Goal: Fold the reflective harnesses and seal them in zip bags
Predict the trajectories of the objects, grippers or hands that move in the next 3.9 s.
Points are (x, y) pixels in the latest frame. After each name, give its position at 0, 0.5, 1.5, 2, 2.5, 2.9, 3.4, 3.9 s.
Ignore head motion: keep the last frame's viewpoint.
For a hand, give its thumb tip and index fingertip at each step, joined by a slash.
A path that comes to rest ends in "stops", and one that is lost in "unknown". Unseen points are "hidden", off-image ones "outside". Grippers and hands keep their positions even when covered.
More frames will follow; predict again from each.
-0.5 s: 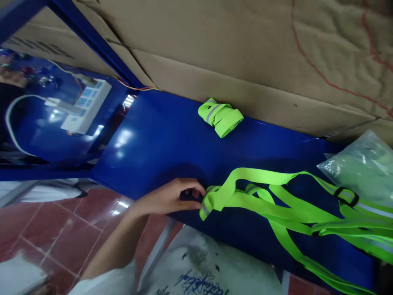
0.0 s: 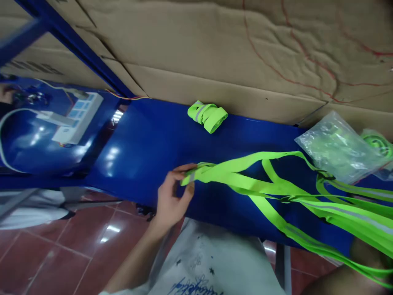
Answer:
unrolled neon green reflective harness with black buckles: (289, 195) (263, 191) (261, 188) (262, 182) (247, 178) (249, 183) (240, 241) (209, 198)
left hand: (191, 180)/(186, 183) (186, 138)/(181, 126) (186, 164)/(188, 152) (176, 140)/(169, 141) (180, 135)/(177, 126) (194, 169)/(199, 156) (205, 173)/(210, 149) (228, 177)/(236, 169)

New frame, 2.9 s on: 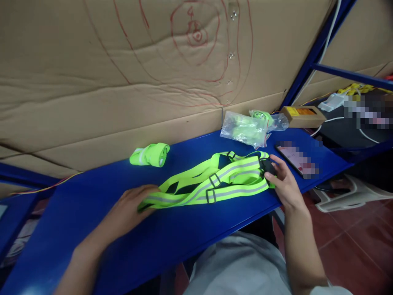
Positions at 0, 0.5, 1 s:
unrolled neon green reflective harness with black buckles: (210, 184) (188, 220) (179, 221)
left hand: (156, 208)/(159, 192) (149, 193)/(141, 170) (188, 190)/(190, 179)
right hand: (265, 172)/(270, 156) (211, 177)/(199, 136) (191, 187)/(188, 172)

